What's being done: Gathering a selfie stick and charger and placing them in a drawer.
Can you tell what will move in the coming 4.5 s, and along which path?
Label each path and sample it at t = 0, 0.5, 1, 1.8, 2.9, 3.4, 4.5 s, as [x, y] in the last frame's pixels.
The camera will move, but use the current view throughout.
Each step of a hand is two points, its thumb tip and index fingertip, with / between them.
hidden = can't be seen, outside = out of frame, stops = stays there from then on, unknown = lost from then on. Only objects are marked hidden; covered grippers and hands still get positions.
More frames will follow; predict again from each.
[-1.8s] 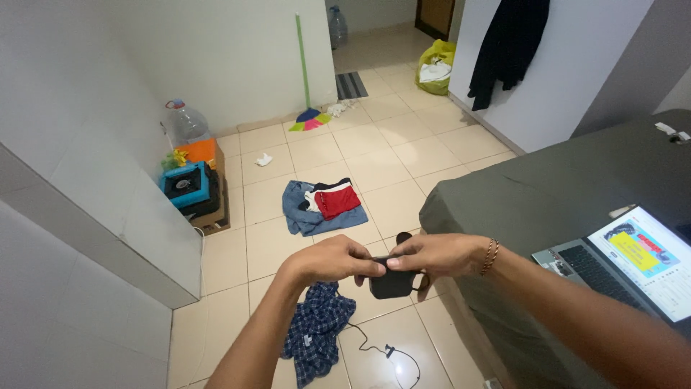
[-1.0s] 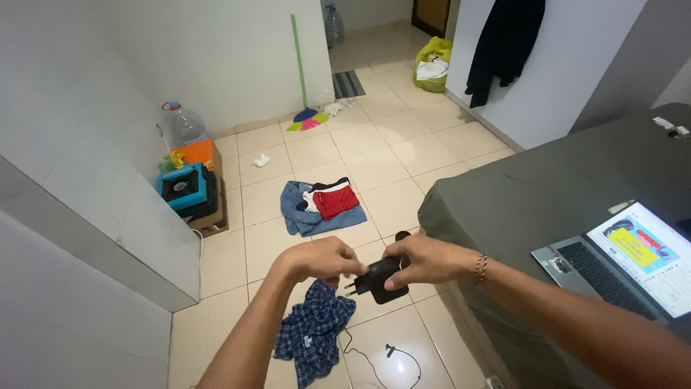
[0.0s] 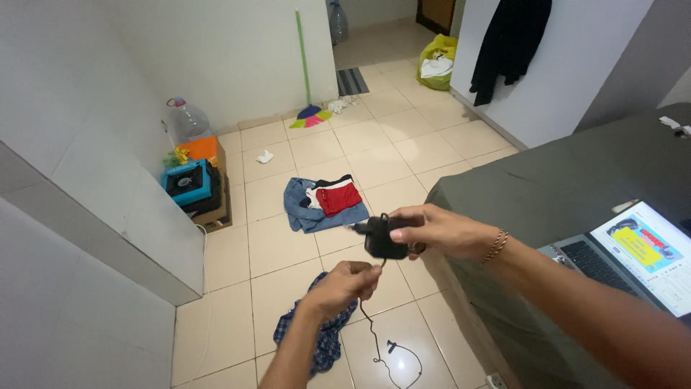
black charger with cable: [384, 238] [386, 286] [380, 275] [378, 222] [375, 275] [382, 243] [386, 216]
left hand: [382, 268]/[372, 288] [370, 256]/[367, 267] [365, 253]/[366, 253] [378, 258]/[380, 251] [363, 252]/[362, 257] [370, 236]/[365, 238] [379, 241]/[360, 215]
right hand: [391, 233]/[382, 235] [391, 291]/[384, 272] [382, 277]/[387, 261] [384, 219]/[387, 222] [382, 278]/[376, 256] [381, 248]/[379, 229] [396, 209]/[378, 195]

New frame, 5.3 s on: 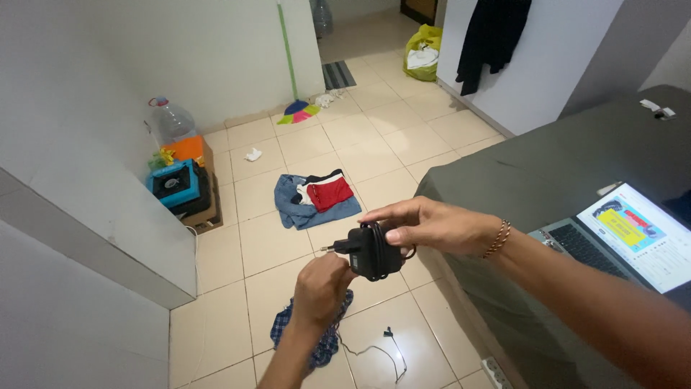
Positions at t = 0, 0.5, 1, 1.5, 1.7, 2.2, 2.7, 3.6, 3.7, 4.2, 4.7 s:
black charger with cable: [373, 251] [377, 268] [376, 271] [371, 238] [371, 234] [371, 226] [374, 219] [383, 276] [383, 278] [379, 232] [376, 224]
left hand: [358, 269]/[345, 272] [354, 259]/[354, 271] [357, 252]/[358, 255] [379, 253]/[385, 267] [375, 253]/[359, 249] [369, 249]/[343, 224] [369, 246]/[348, 223] [357, 217]/[359, 230] [364, 220]/[364, 234] [388, 245]/[390, 256] [384, 242]/[388, 261]
right hand: [389, 238]/[360, 224] [375, 251]/[357, 249] [375, 272]/[368, 251] [380, 229]/[374, 212] [382, 223]/[372, 213] [384, 213]/[367, 207] [390, 206]/[373, 196] [389, 262]/[383, 255] [387, 266]/[386, 256] [389, 225]/[391, 220] [390, 214]/[381, 206]

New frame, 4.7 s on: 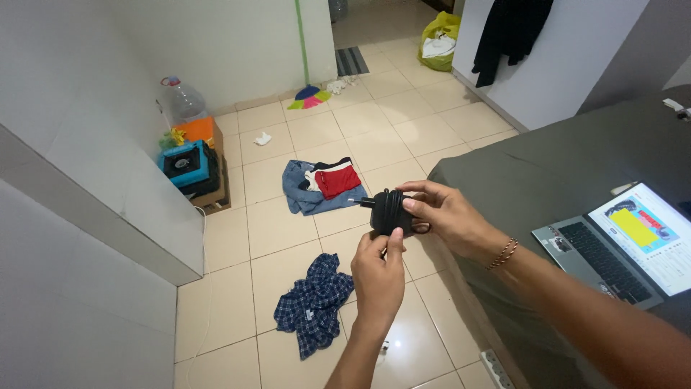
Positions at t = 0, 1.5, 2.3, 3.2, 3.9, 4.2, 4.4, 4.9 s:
black charger with cable: [391, 213] [404, 236] [405, 241] [395, 204] [397, 258] [397, 242] [398, 229] [399, 198]
left hand: [398, 231]/[401, 251] [374, 267]/[367, 280] [390, 220]/[390, 224] [384, 221]/[386, 214] [365, 247]/[360, 252] [376, 223]/[367, 236] [380, 213]/[380, 218] [387, 218]/[387, 200]
right hand: [406, 203]/[396, 194] [423, 220]/[401, 213] [408, 230]/[391, 219] [409, 197]/[395, 187] [406, 242]/[381, 233] [405, 236]/[387, 220] [403, 224]/[391, 204] [411, 194]/[399, 181]

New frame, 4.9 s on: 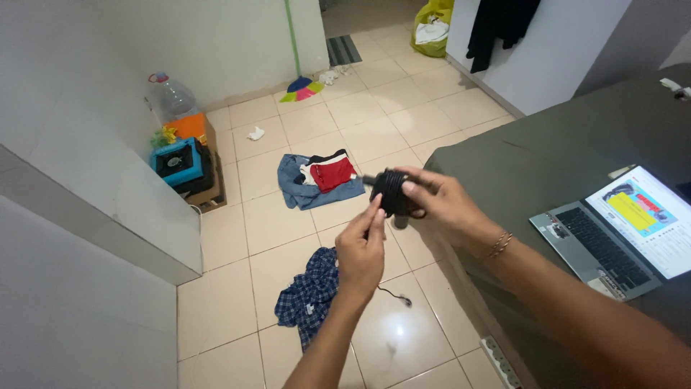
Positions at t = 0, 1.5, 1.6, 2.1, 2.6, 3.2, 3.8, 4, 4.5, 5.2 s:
black charger with cable: [393, 192] [388, 194] [389, 188] [392, 245] [398, 204] [399, 204] [396, 205] [408, 195] [400, 256] outside
left hand: [382, 214]/[381, 194] [389, 212]/[393, 221] [396, 218]/[403, 228] [368, 217]/[342, 226] [393, 197]/[395, 216] [387, 242]/[371, 253] [387, 215]/[392, 225] [397, 227]/[403, 240] [384, 250]/[393, 248] [583, 385]/[561, 386]
right hand: [405, 188]/[393, 175] [403, 185]/[403, 191] [408, 177]/[406, 185] [402, 229]/[388, 224] [405, 190]/[404, 193] [420, 182]/[404, 191] [412, 192]/[410, 201] [428, 179]/[422, 192] [404, 241]/[398, 239] outside/[598, 382]

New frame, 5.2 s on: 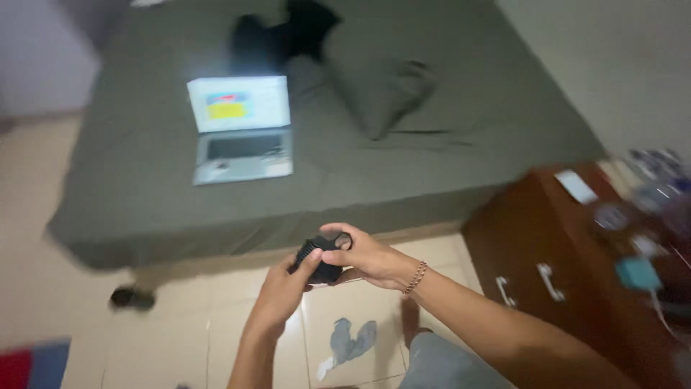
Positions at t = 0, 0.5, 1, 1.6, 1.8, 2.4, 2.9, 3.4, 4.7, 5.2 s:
black charger with cable: [320, 260] [555, 263] [608, 298] [577, 305] [576, 306] [567, 292] [530, 284] [537, 305] [549, 287] [549, 287]
brown wooden drawer: [551, 279] [551, 279] [551, 279] [528, 292] [528, 287] [503, 273] [516, 265] [518, 272] [522, 256] [520, 250]
left hand: [315, 254]/[319, 261] [538, 263]/[519, 276] [513, 289]/[508, 282] [507, 303]/[511, 294] [501, 301]/[522, 290] [474, 296]/[488, 288] [480, 278]/[474, 276] [511, 256]/[510, 256] [475, 264]/[486, 259] [472, 172]/[468, 183]
right hand: [324, 256]/[318, 239] [553, 271]/[539, 262] [591, 306]/[576, 304] [565, 311]/[556, 312] [567, 312]/[557, 310] [554, 296]/[544, 299] [523, 291]/[507, 295] [526, 318]/[517, 336] [510, 325]/[508, 333] outside/[499, 360]

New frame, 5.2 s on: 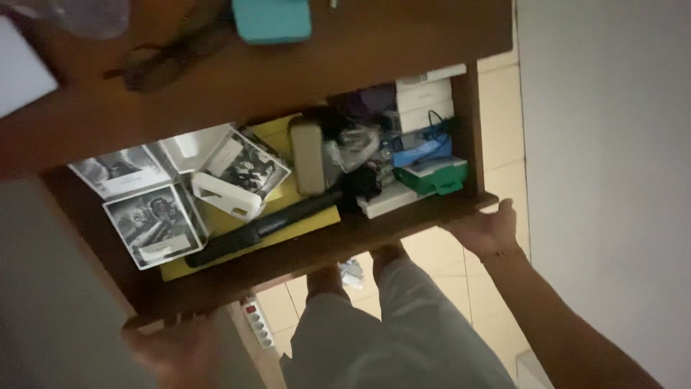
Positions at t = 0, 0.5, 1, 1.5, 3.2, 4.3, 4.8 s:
brown wooden drawer: [294, 205] [313, 190] [301, 155] [313, 152] hidden hidden hidden
left hand: [126, 319]/[157, 287] [108, 307]/[157, 272] [63, 220]/[101, 183] [127, 207]/[157, 210] outside outside outside
right hand: [514, 203]/[451, 193] [545, 185]/[477, 173] [538, 84]/[463, 86] [469, 47]/[439, 60] unknown

